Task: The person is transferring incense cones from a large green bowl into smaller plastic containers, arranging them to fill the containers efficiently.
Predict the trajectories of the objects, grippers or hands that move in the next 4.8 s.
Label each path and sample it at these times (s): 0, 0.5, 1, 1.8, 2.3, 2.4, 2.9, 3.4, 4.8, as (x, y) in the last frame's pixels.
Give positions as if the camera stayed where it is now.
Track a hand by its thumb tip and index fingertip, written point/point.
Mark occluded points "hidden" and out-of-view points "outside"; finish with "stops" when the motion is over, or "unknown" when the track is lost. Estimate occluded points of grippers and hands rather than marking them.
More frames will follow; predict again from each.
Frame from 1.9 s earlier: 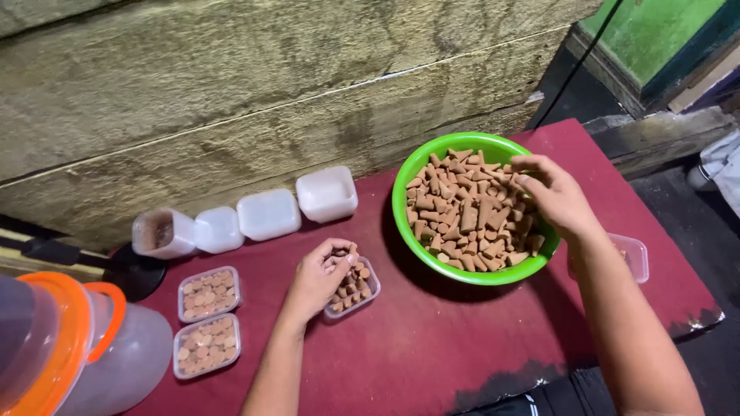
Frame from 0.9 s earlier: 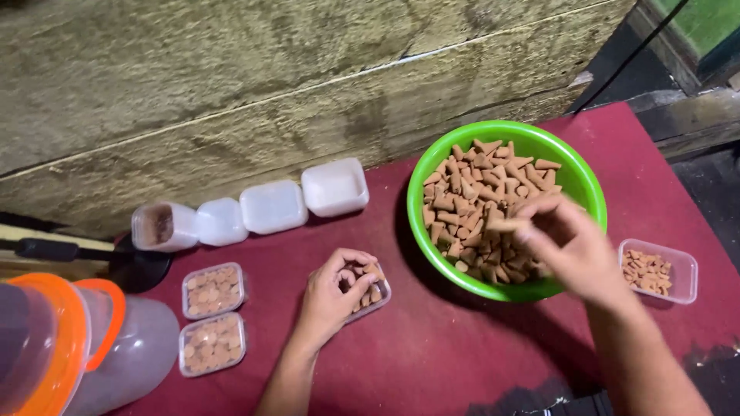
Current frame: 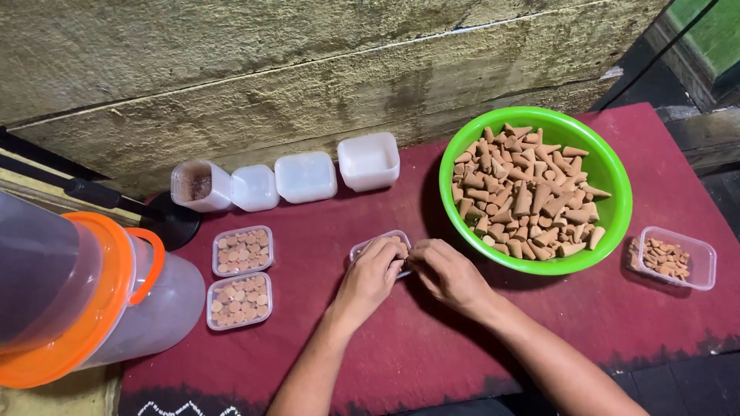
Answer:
left hand: (404, 260)/(403, 259) (401, 264)/(397, 263) (401, 265)/(399, 262) (403, 259)/(402, 258) (402, 259)/(402, 258) (402, 260)/(402, 259) (399, 257)/(401, 257) (369, 244)/(369, 248) (408, 250)/(414, 250)
right hand: (414, 267)/(409, 259) (410, 270)/(407, 263) (411, 270)/(406, 265) (408, 271)/(405, 262) (408, 269)/(410, 268) (409, 269)/(410, 270) (410, 270)/(404, 264) (417, 270)/(412, 258) (538, 177)/(529, 153)

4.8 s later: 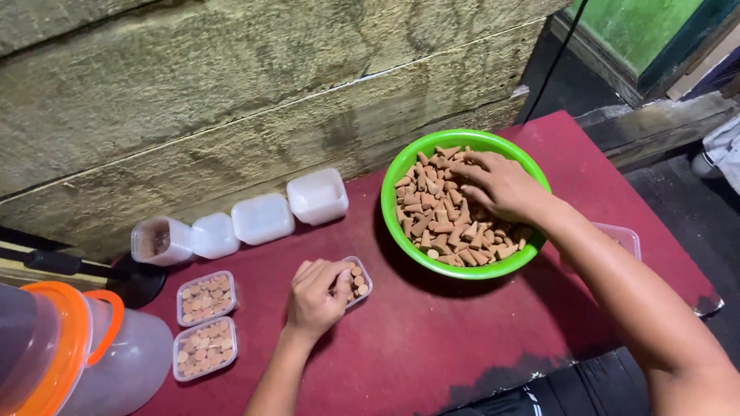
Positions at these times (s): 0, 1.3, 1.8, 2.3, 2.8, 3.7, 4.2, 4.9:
brown incense cone: hidden hidden (437, 206) (430, 207) (392, 221) (318, 281) stops
brown incense cone: hidden hidden hidden (491, 218) (480, 218) (333, 280) stops
left hand: (347, 270)/(354, 270) (462, 216)/(451, 210) (445, 214)/(447, 205) (435, 214)/(440, 196) (392, 229)/(401, 211) (324, 290)/(318, 280) (324, 292)/(318, 287) (318, 287)/(318, 285)
right hand: (462, 188)/(453, 168) (513, 187)/(504, 179) (498, 226)/(505, 218) (499, 222)/(500, 211) (475, 216)/(471, 198) (339, 282)/(337, 275) (338, 279)/(341, 278) (346, 276)/(340, 280)

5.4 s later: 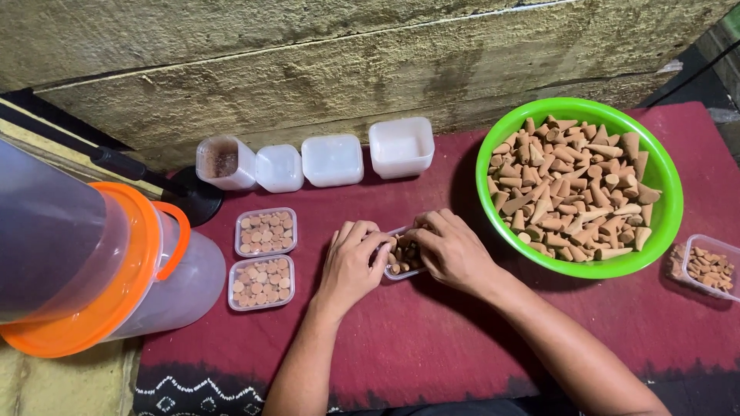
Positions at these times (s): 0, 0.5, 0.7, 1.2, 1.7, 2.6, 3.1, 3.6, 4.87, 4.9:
brown incense cone: (388, 245) (407, 242) (407, 242) hidden hidden hidden hidden hidden hidden hidden
brown incense cone: hidden hidden hidden hidden hidden hidden (652, 159) (634, 166) (658, 161) (652, 166)
left hand: (387, 248)/(388, 245) (363, 247)/(383, 240) (376, 264)/(387, 273) (517, 241)/(510, 236) (563, 196)/(565, 176) (537, 196)/(542, 193) (553, 223)/(550, 221) (536, 210)/(540, 204) (441, 220)/(444, 197) (434, 223)/(434, 199)
right hand: (421, 241)/(409, 236) (464, 267)/(469, 265) (532, 276)/(553, 284) (588, 224)/(578, 208) (579, 185)/(587, 169) (594, 183)/(601, 171) (653, 164)/(661, 131) (639, 167)/(635, 149) (652, 169)/(660, 149) (650, 172)/(656, 154)

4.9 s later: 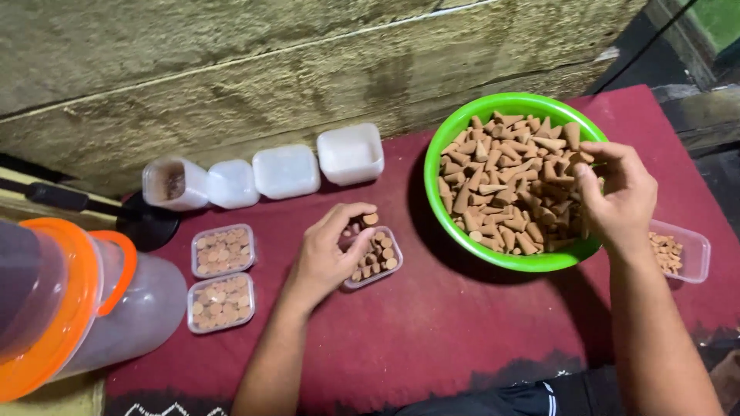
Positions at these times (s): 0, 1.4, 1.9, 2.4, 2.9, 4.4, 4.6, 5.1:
brown incense cone: (368, 220) (343, 254) (336, 257) (339, 252) (339, 253) hidden hidden hidden
brown incense cone: (584, 158) (362, 248) (346, 259) (350, 263) hidden hidden hidden hidden
left hand: (375, 234)/(373, 210) (343, 268)/(342, 247) (340, 273)/(339, 253) (331, 260)/(333, 250) (332, 260)/(334, 249) (458, 206)/(448, 204) (473, 186)/(462, 177) (485, 188)/(477, 175)
right hand: (582, 164)/(587, 147) (369, 261)/(364, 251) (346, 273)/(347, 265) (350, 276)/(352, 272) (352, 273)/(353, 270) (545, 222)/(540, 217) (563, 216)/(554, 207) (573, 211)/(564, 202)

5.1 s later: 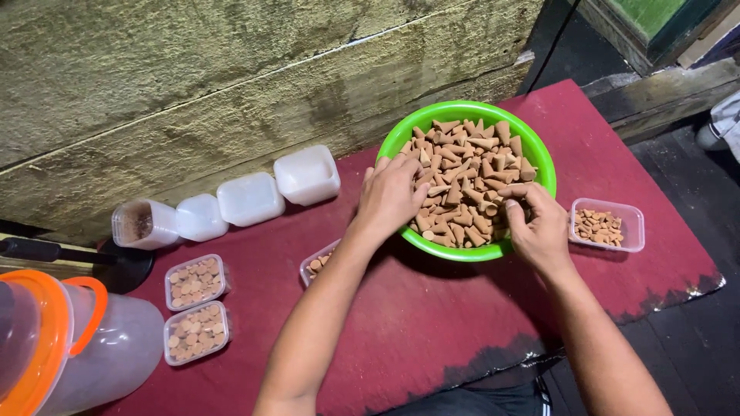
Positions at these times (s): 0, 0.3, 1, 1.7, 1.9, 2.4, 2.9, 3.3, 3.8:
brown incense cone: (423, 179) (419, 186) (349, 234) (317, 275) (317, 277) (323, 277) (325, 275) (318, 276) hidden
brown incense cone: (509, 192) (526, 191) (442, 228) (354, 266) (341, 267) (339, 267) stops
left hand: (429, 188)/(421, 178) (422, 196)/(415, 183) (347, 243)/(353, 226) (319, 282)/(317, 275) (323, 285)/(317, 281) (326, 286)/(322, 285) (326, 283)/(323, 286) (315, 276)/(314, 281) (317, 284)/(321, 278)
right hand: (510, 200)/(501, 192) (528, 194)/(523, 178) (497, 196)/(500, 189) (350, 274)/(347, 263) (341, 276)/(339, 268) (342, 276)/(338, 270) (338, 275)/(336, 271) (346, 273)/(341, 269) (346, 276)/(336, 266)

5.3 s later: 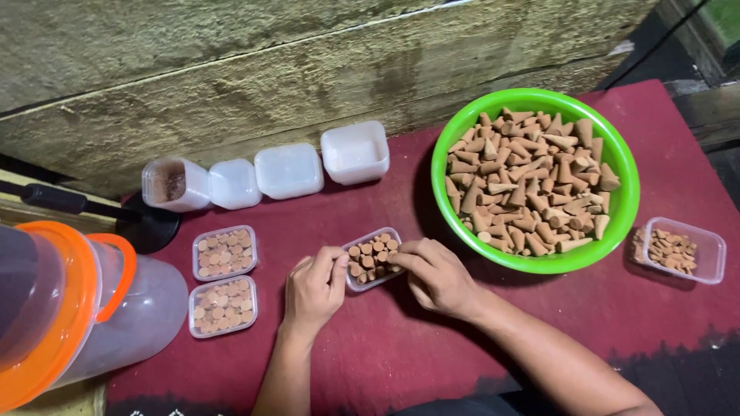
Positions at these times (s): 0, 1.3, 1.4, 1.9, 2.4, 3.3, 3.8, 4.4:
brown incense cone: hidden hidden hidden (499, 178) (474, 189) (335, 269) (354, 278) (361, 277)
brown incense cone: hidden hidden hidden hidden (524, 233) (404, 256) (368, 274) (371, 273)
left hand: (344, 260)/(345, 264) (517, 208)/(509, 215) (517, 208)/(513, 215) (504, 185)/(506, 172) (483, 189)/(496, 175) (334, 274)/(334, 265) (358, 286)/(359, 283) (360, 286)/(362, 284)
right hand: (412, 265)/(389, 258) (590, 191)/(579, 186) (589, 192)/(580, 186) (551, 225)/(552, 222) (526, 231)/(529, 218) (410, 258)/(401, 248) (373, 284)/(369, 277) (374, 277)/(368, 273)

